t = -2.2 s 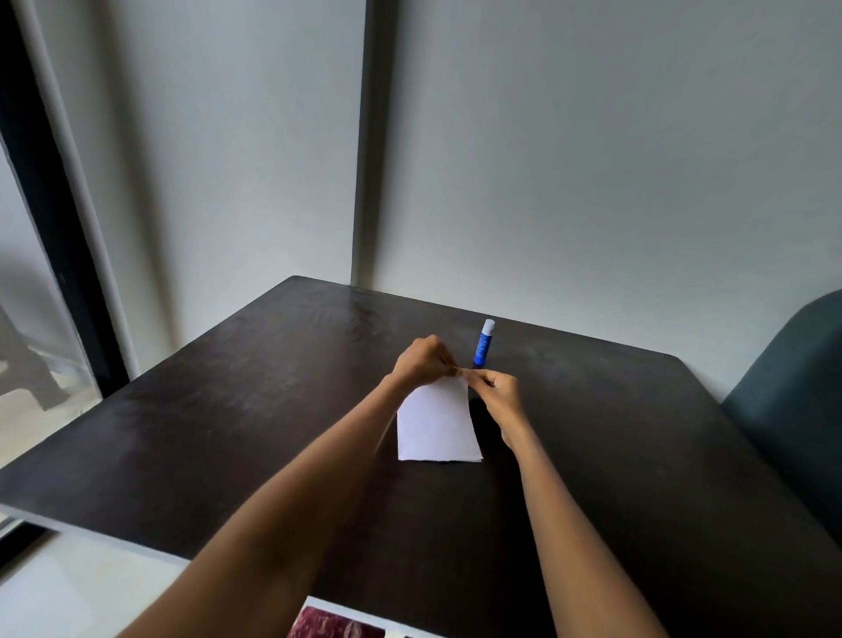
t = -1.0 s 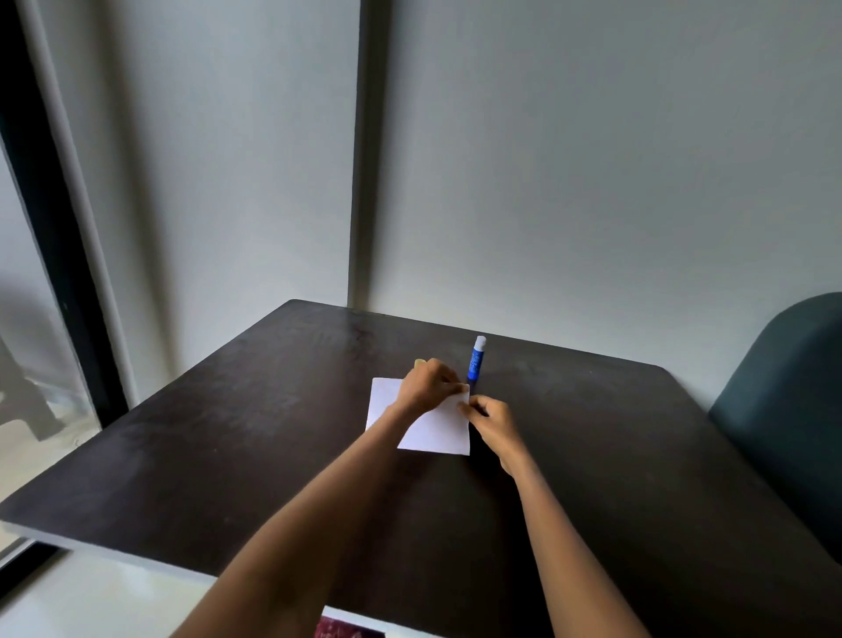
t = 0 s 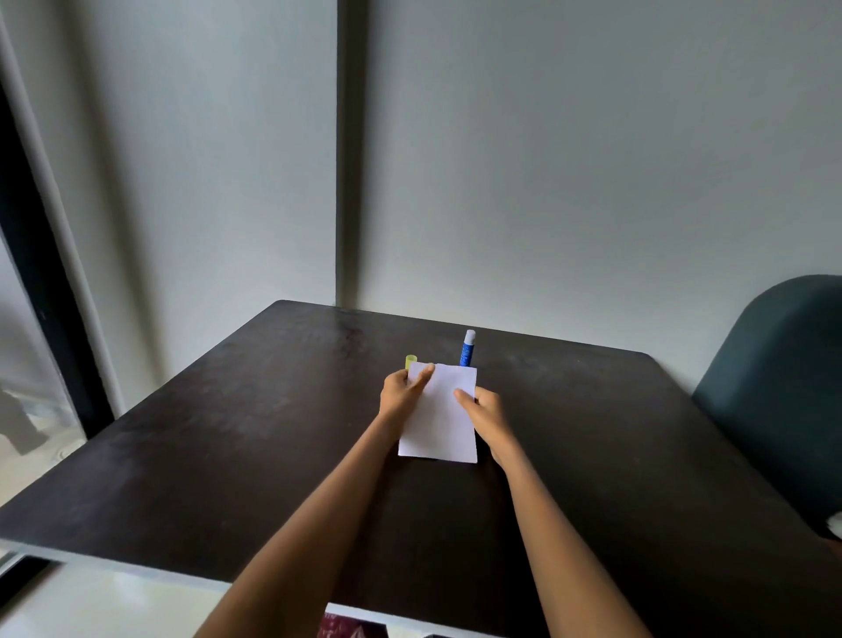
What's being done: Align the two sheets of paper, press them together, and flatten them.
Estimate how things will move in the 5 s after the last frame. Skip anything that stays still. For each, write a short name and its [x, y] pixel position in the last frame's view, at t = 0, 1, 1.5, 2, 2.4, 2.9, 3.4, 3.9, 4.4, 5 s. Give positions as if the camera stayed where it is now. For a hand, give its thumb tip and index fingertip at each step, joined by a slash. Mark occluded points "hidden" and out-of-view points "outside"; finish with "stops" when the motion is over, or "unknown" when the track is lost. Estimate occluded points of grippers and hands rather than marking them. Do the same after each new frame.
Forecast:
white paper sheets: [439, 413] [443, 418] [445, 414] [447, 399] [446, 393] [443, 380] [445, 368] [446, 369] [449, 399] [447, 421]
left hand: [430, 365]/[419, 389] [439, 383]/[432, 395] [439, 387]/[429, 398] [440, 387]/[435, 396] [431, 378]/[433, 391] [427, 385]/[421, 392] [434, 385]/[425, 392] [435, 388]/[428, 390] [445, 397]/[438, 400] [435, 383]/[431, 399]
right hand: [456, 392]/[454, 404] [452, 392]/[453, 391] [443, 395]/[452, 392] [451, 396]/[454, 388] [452, 392]/[457, 386] [445, 401]/[452, 383] [450, 399]/[453, 385] [465, 381]/[472, 399] [449, 394]/[453, 388] [458, 387]/[462, 407]

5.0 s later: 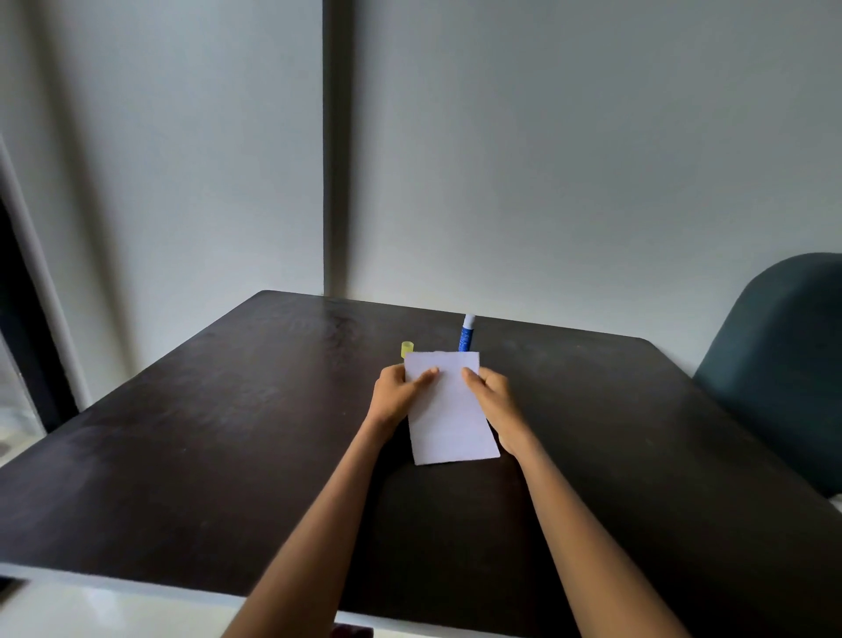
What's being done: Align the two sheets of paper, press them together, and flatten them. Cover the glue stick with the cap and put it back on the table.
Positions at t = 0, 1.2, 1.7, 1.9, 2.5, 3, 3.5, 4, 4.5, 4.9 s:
white paper sheets: [449, 408] [432, 352] [439, 358] [449, 364] [453, 371] [527, 394] [524, 388] stops
blue glue stick: [466, 337] [466, 337] [466, 337] [466, 337] [466, 337] [466, 337] [466, 337] [466, 333] [463, 304] [440, 317]
left hand: [436, 367]/[431, 384] [423, 363]/[414, 377] [428, 362]/[419, 377] [441, 372]/[434, 383] [433, 377]/[421, 368] [497, 385]/[492, 381] [510, 389]/[494, 370] [428, 336]/[429, 319] [447, 322]/[443, 309] [443, 320]/[450, 326]
right hand: [460, 371]/[464, 392] [456, 375]/[454, 377] [457, 372]/[455, 371] [466, 372]/[466, 380] [484, 370]/[485, 388] [561, 390]/[558, 388] [544, 385]/[555, 378] [455, 338]/[474, 333] [465, 313]/[453, 316] [447, 322]/[434, 315]

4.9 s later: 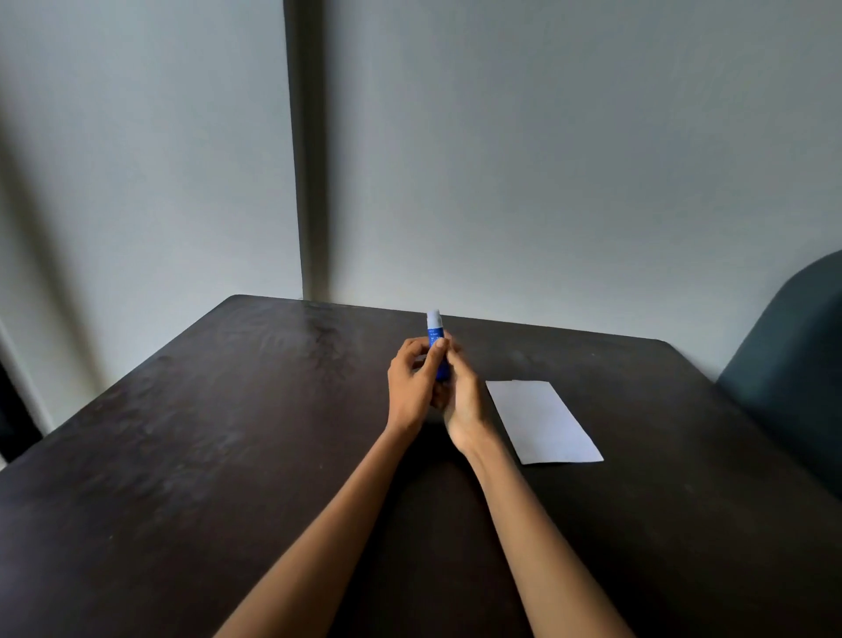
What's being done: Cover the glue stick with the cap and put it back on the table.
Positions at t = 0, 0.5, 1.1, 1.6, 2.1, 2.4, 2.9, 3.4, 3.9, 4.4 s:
blue glue stick: [438, 346] [460, 322] [450, 320] [460, 317] [464, 320] [465, 320] [459, 316] stops
left hand: [441, 341]/[450, 347] [459, 322]/[477, 331] [450, 321]/[465, 328] [462, 316]/[479, 327] [465, 318]/[482, 328] [467, 316]/[481, 325] [459, 319]/[474, 325] stops
right hand: [446, 343]/[430, 334] [463, 339]/[437, 331] [455, 338]/[420, 337] [464, 335]/[429, 330] [471, 335]/[438, 328] [447, 344]/[439, 327] [451, 342]/[441, 332] [451, 341]/[439, 336] [454, 335]/[435, 328] [468, 330]/[433, 329]

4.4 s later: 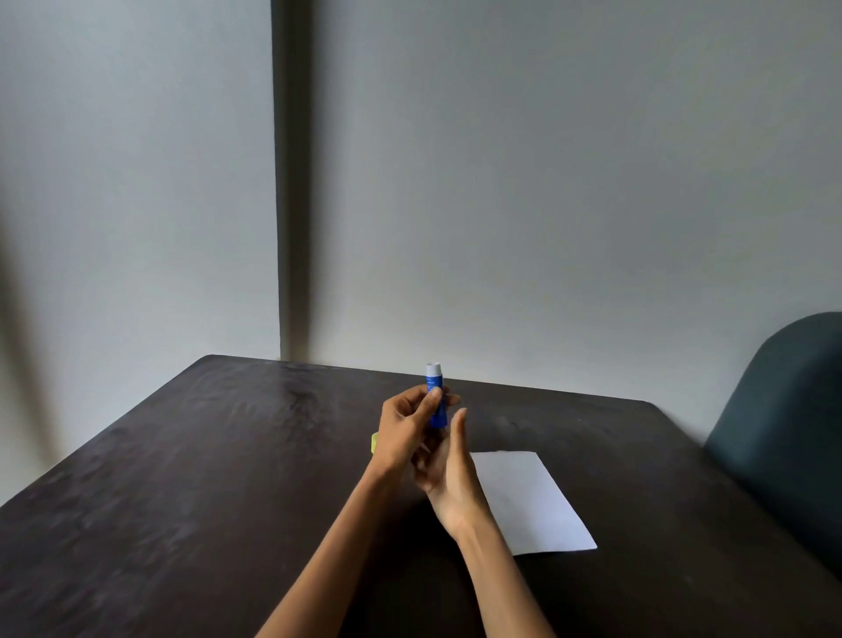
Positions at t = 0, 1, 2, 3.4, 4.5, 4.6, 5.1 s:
blue glue stick: [435, 396] [434, 400] [376, 421] [385, 435] [384, 449] stops
yellow glue cap: [374, 442] [374, 442] [417, 405] [386, 422] stops
left hand: [439, 389]/[454, 397] [437, 395]/[453, 403] [383, 430]/[379, 413] [392, 444]/[395, 426] [370, 454]/[353, 425] [363, 463]/[342, 432] [342, 466]/[321, 419]
right hand: [448, 405]/[412, 401] [441, 410]/[417, 401] [421, 402]/[423, 402] [391, 415]/[391, 415] [423, 454]/[425, 424] [424, 473]/[425, 440] [468, 466]/[472, 417]

